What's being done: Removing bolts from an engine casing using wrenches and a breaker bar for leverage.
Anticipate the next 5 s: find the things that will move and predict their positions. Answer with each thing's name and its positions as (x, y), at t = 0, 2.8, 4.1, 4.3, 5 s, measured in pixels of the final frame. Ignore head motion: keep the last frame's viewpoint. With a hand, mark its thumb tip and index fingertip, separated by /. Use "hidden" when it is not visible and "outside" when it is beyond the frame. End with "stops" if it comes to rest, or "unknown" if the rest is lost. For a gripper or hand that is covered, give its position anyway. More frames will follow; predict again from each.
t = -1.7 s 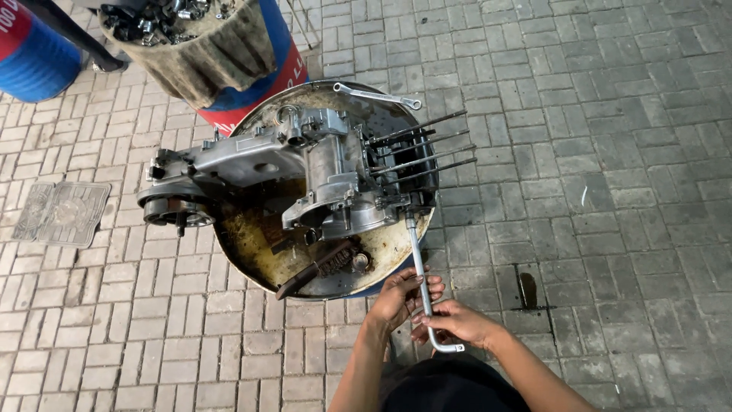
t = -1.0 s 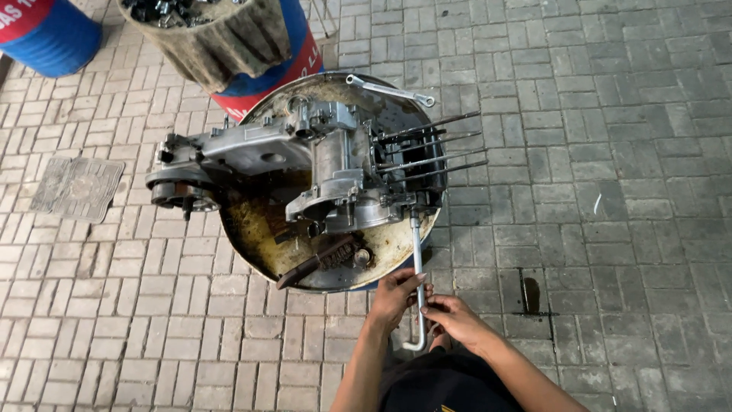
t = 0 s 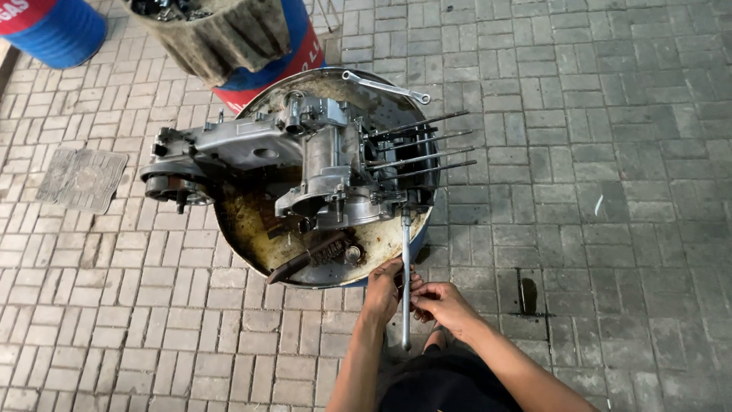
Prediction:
L-shaped silver socket wrench: (406, 283) (410, 252) (413, 248) (416, 249) (413, 265)
left hand: (400, 263)/(409, 265) (415, 248)/(413, 250) (414, 246)/(424, 250) (420, 248)/(415, 251) (418, 255)/(416, 261)
right hand: (411, 303)/(409, 301) (405, 163)/(413, 167) (414, 182)/(430, 177) (414, 184)/(429, 179) (422, 211)/(425, 195)

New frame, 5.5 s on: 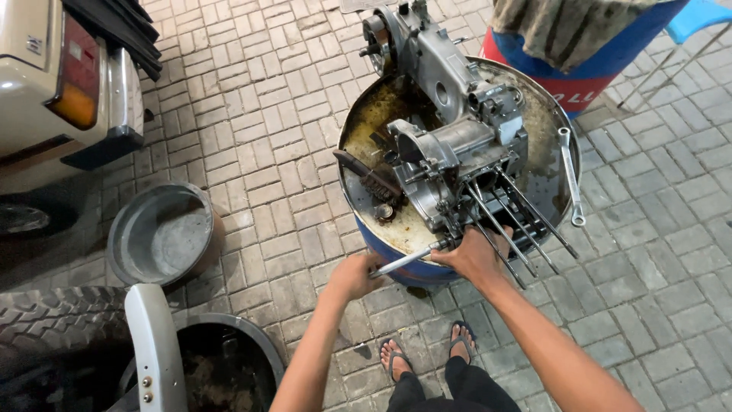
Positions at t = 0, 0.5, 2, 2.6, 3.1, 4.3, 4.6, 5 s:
left hand: (382, 280)/(377, 268) (338, 313)/(334, 288) (347, 284)/(336, 274) (337, 338)/(354, 296) (331, 280)/(344, 294) (343, 296)/(343, 284) (340, 292)/(341, 300) (340, 315)/(333, 281)
right hand: (429, 253)/(465, 239) (427, 248)/(466, 250) (455, 251)/(472, 240) (465, 225)/(479, 232) (462, 228)/(468, 239) (462, 228)/(475, 246) (460, 230)/(469, 235) (460, 230)/(472, 241)

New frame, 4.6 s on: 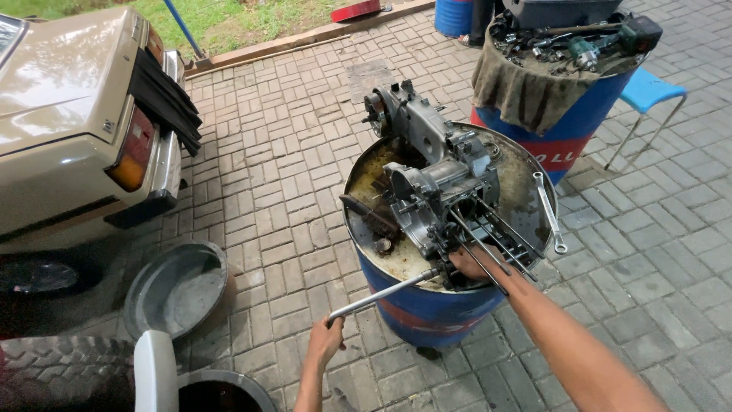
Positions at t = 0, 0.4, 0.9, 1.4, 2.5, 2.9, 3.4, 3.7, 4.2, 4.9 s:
left hand: (342, 317)/(343, 325) (341, 334)/(336, 303) (326, 288)/(335, 303) (333, 293)/(321, 282) (343, 345)/(339, 313) (341, 348)/(345, 312) (331, 332)/(337, 318) (334, 339)/(333, 314) (328, 297)/(336, 310) (355, 319)/(318, 282)

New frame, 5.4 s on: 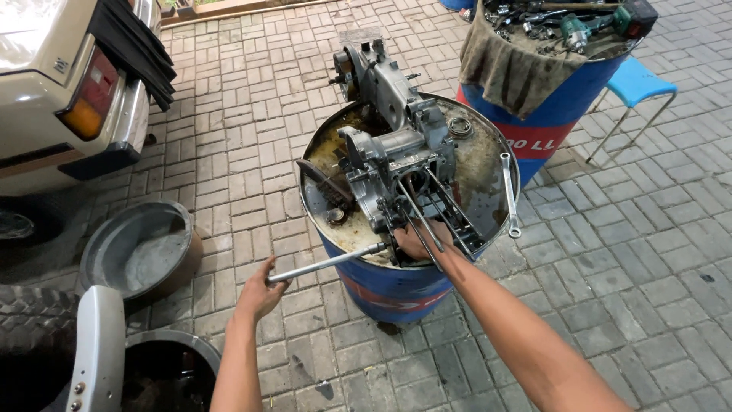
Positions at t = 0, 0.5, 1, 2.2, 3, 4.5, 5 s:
L-shaped silver socket wrench: (324, 264) (324, 266) (320, 269) (315, 277) (321, 273) (319, 278) (313, 272)
left hand: (288, 283)/(276, 259) (290, 284)/(283, 292) (272, 284)/(283, 306) (270, 275)/(279, 289) (292, 292)/(265, 260) (277, 288)/(285, 290) (264, 268)/(276, 280)
right hand: (399, 230)/(415, 247) (400, 230)/(412, 240) (397, 227)/(410, 247) (393, 238)/(409, 249) (394, 241)/(409, 245) (396, 231)/(409, 241) (412, 248)/(413, 248)

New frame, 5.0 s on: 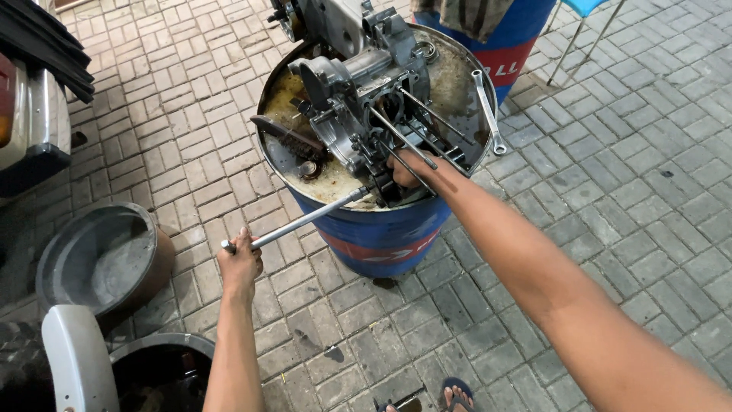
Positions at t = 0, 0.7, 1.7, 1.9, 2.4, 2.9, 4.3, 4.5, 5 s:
L-shaped silver socket wrench: (299, 223) (295, 222) (298, 227) (300, 228) (303, 228) (303, 233) (448, 230) (476, 199) (484, 151)
left hand: (243, 229)/(259, 239) (236, 222)/(244, 235) (253, 244)/(253, 240) (256, 244)/(259, 245) (256, 238)/(261, 243) (251, 244)/(259, 248) (392, 238)/(391, 218) (381, 198)/(369, 180) (370, 186)/(362, 179)
right hand: (397, 183)/(398, 183) (397, 176)/(399, 181) (397, 169)/(402, 172) (398, 164)/(403, 169) (394, 169)/(400, 174) (401, 164)/(408, 170) (459, 249)/(491, 254) (486, 230)/(516, 248) (467, 142)/(481, 173)

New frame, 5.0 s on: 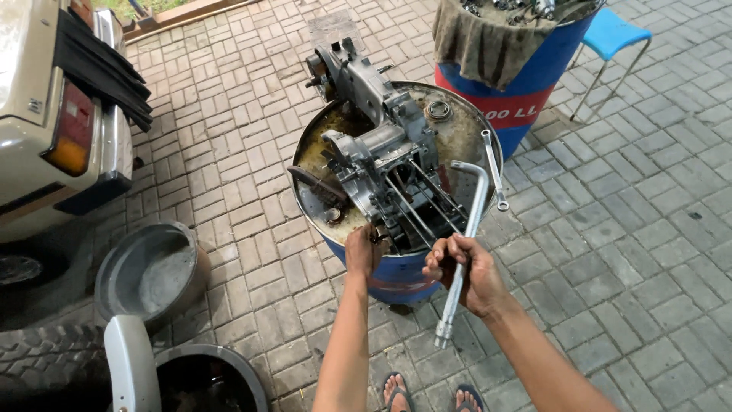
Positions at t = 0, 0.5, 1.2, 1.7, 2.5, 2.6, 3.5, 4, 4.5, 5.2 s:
L-shaped silver socket wrench: (467, 246) (461, 252) (548, 233) (570, 181) (469, 163) (469, 159) (485, 135) stops
long dark bolt: (375, 233) (364, 238) (490, 235) (541, 190) (463, 147) (465, 146) (490, 126) (531, 101) (527, 108) (542, 107)
small metal nut: hidden hidden (510, 245) (551, 191) hidden hidden (521, 115) (537, 87) (534, 98) (553, 99)
left hand: (382, 245)/(375, 239) (362, 246)/(361, 245) (508, 253)/(495, 248) (555, 195)/(552, 193) (475, 150)/(473, 156) (479, 147)/(473, 155) (513, 125)/(499, 131) (526, 103)/(529, 128) (532, 107)/(518, 129) (545, 112)/(529, 126)
right hand: (454, 238)/(464, 264) (452, 240)/(455, 265) (527, 229)/(539, 251) (551, 175)/(534, 183) (461, 159)/(463, 168) (461, 163)/(466, 169) (525, 117)/(515, 111) (539, 93)/(532, 83) (536, 98)/(538, 104) (550, 88)/(564, 106)

